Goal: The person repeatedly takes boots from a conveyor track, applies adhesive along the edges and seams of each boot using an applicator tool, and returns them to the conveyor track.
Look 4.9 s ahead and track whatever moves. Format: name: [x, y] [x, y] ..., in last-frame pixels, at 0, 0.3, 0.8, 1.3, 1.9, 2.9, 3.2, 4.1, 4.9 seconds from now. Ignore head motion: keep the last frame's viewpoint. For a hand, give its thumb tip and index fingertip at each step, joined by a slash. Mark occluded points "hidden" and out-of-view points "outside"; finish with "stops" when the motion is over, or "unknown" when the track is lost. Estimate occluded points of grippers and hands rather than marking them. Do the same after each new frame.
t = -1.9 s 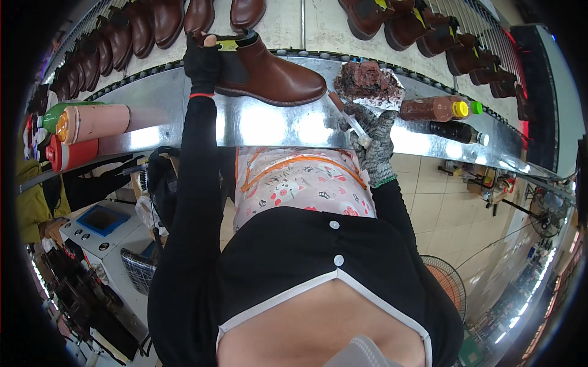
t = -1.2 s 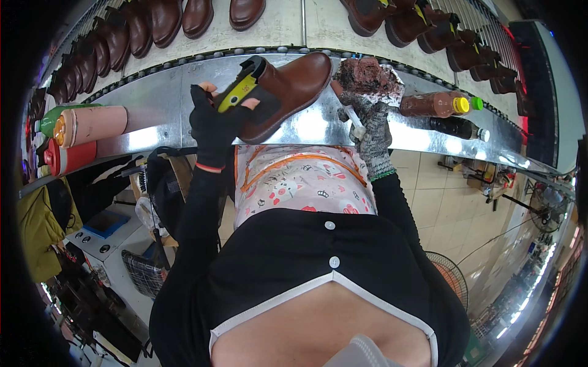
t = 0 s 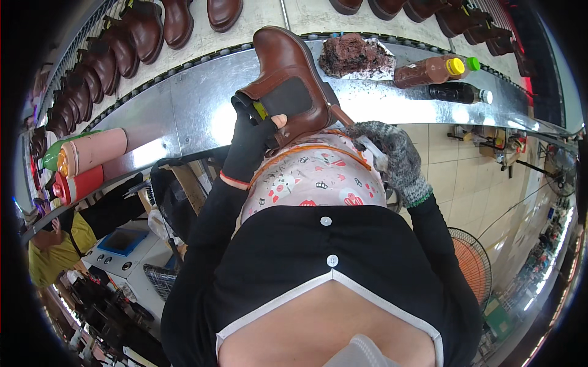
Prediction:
syringe applicator with brown adhesive: [356, 134] [365, 137] [365, 145] [367, 101] [355, 98] [359, 103] [359, 99] [363, 104] [380, 89]
brown leather ankle boot: [289, 89] [293, 82] [288, 77] [271, 22] outside outside stops
brown leather ankle boot: [224, 13] [224, 13] [224, 13] [224, 13] [224, 13] [231, 6] [241, 45] [259, 80] [258, 85]
left hand: [284, 120]/[269, 95] [275, 102]/[270, 85] [258, 92]/[265, 86] [251, 24]/[258, 25] outside [243, 3]/[221, 6] [252, 50]/[230, 44] [240, 9]/[261, 31] [165, 127]/[242, 101]
right hand: [365, 146]/[355, 132] [381, 168]/[364, 138] [378, 170]/[367, 146] [358, 111]/[367, 92] [350, 104]/[346, 97] [350, 109]/[348, 101] [348, 107]/[349, 99] [357, 114]/[367, 95] [393, 122]/[389, 82]

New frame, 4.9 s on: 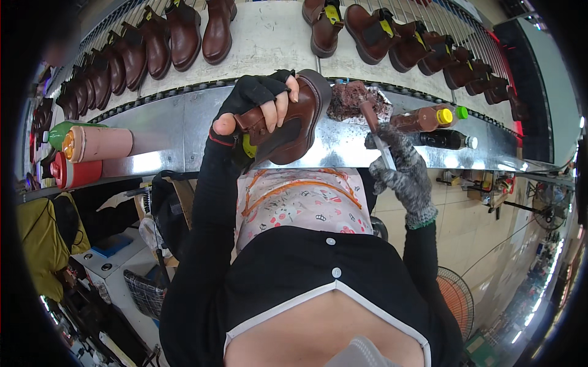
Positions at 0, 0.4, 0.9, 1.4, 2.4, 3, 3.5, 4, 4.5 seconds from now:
syringe applicator with brown adhesive: [378, 134] [358, 136] [357, 130] [338, 126] [314, 137] [326, 141] [338, 135] [338, 126] [316, 132]
brown leather ankle boot: [287, 119] [292, 122] [292, 121] [275, 112] [245, 99] [255, 99] [257, 96] [274, 115] [281, 121]
left hand: [201, 135]/[266, 129] [205, 141]/[271, 131] [206, 140]/[271, 130] [181, 109]/[247, 113] [168, 72]/[203, 71] [202, 63]/[212, 60] [218, 68]/[209, 64] [254, 117]/[221, 110] [260, 156]/[253, 134]
right hand: [386, 162]/[386, 128] [367, 174]/[356, 139] [374, 175]/[361, 133] [378, 158]/[341, 130] [322, 144]/[312, 133] [367, 126]/[325, 133] [377, 122]/[338, 126] [363, 113]/[336, 116] [325, 140]/[316, 132]

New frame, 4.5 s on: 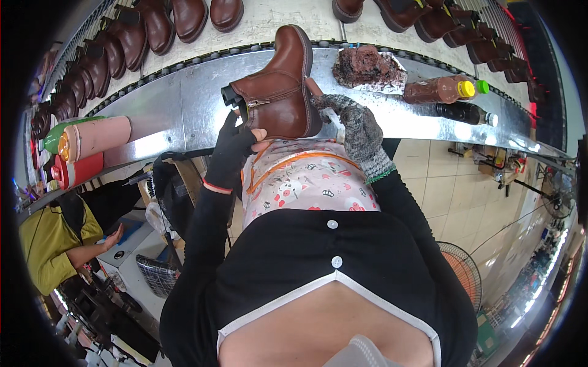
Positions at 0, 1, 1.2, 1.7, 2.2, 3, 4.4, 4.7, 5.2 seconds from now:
syringe applicator with brown adhesive: [322, 103] [358, 144] [359, 146] [373, 124] [355, 109] [359, 118] [375, 108] [372, 113] [391, 111]
brown leather ankle boot: [283, 90] [292, 87] [291, 83] [283, 49] outside outside stops
brown leather ankle boot: [226, 14] [226, 14] [226, 14] [226, 14] [226, 14] outside [263, 90] [260, 95] [257, 92]
left hand: [261, 132]/[252, 107] [288, 121]/[281, 97] [284, 114]/[283, 92] [262, 68]/[270, 58] outside outside [222, 22]/[254, 22] [237, 8]/[262, 39] [181, 44]/[233, 84]
right hand: [332, 111]/[323, 101] [374, 163]/[359, 151] [373, 168]/[360, 152] [364, 141]/[369, 117] [347, 122]/[352, 107] [348, 128]/[355, 115] [370, 116]/[380, 99] [370, 120]/[376, 105] [398, 112]/[394, 102]

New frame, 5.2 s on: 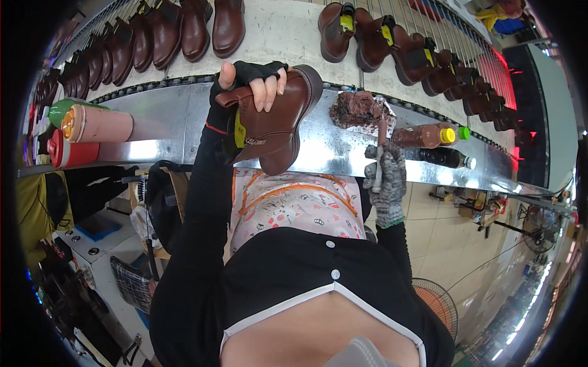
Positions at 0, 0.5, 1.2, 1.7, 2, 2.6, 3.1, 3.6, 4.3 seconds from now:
syringe applicator with brown adhesive: [380, 151] [351, 134] [348, 130] [306, 124] [291, 125] [297, 142] [308, 152] [323, 152] [339, 145]
brown leather ankle boot: [276, 119] [278, 120] [277, 119] [255, 106] [244, 102] [241, 102] [242, 100] [257, 99] [261, 106]
left hand: [217, 61]/[253, 108] [222, 67]/[256, 118] [223, 67]/[259, 117] [195, 52]/[229, 87] [181, 56]/[212, 81] [178, 59]/[209, 75] [181, 56]/[211, 68] [192, 50]/[221, 49] [216, 72]/[196, 68]
right hand: [387, 153]/[384, 144] [359, 169]/[350, 135] [368, 160]/[349, 130] [327, 157]/[310, 128] [314, 150]/[293, 129] [312, 144]/[295, 140] [323, 157]/[306, 155] [362, 142]/[322, 146] [376, 135]/[338, 137]

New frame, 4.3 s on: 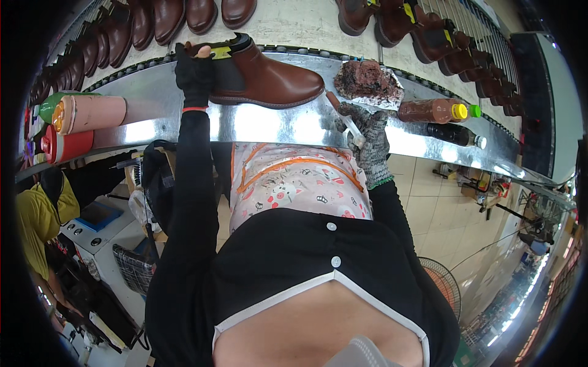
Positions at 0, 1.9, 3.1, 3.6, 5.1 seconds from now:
syringe applicator with brown adhesive: [345, 118] [366, 160] [357, 119] [359, 125] [358, 120]
brown leather ankle boot: [260, 77] [315, 100] outside [346, 2] [346, 2]
brown leather ankle boot: [238, 13] [238, 13] [238, 13] outside [278, 85]
left hand: [210, 44]/[189, 42] [294, 119]/[290, 100] outside outside [272, 83]/[258, 69]
right hand: [385, 110]/[343, 109] [377, 177]/[363, 165] [345, 129]/[351, 118] [356, 131]/[353, 124] [345, 130]/[353, 116]

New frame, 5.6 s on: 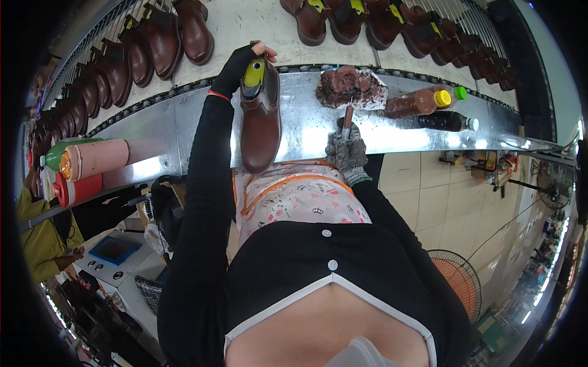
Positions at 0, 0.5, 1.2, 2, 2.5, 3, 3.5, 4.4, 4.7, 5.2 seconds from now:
syringe applicator with brown adhesive: [347, 123] [347, 133] [358, 127] [366, 118] [355, 114] [340, 124] [339, 119] [289, 112] [299, 122] [309, 130]
brown leather ankle boot: [260, 110] [255, 114] [252, 112] [261, 113] [264, 118] [267, 117] [266, 117] [225, 96] [226, 93] [234, 93]
left hand: [262, 44]/[272, 54] [215, 50]/[253, 69] [159, 129]/[228, 111] [164, 143]/[236, 127] [168, 161]/[240, 139] [169, 160]/[241, 139] [170, 164]/[243, 138] [138, 83]/[187, 78] [145, 74]/[186, 67] [154, 62]/[192, 54]
right hand: [338, 136]/[342, 123] [337, 143]/[341, 131] [357, 131]/[366, 117] [365, 129]/[371, 120] [369, 159]/[364, 118] [356, 166]/[341, 129] [368, 166]/[351, 125] [316, 125]/[292, 113] [309, 136]/[297, 123] [332, 120]/[306, 129]

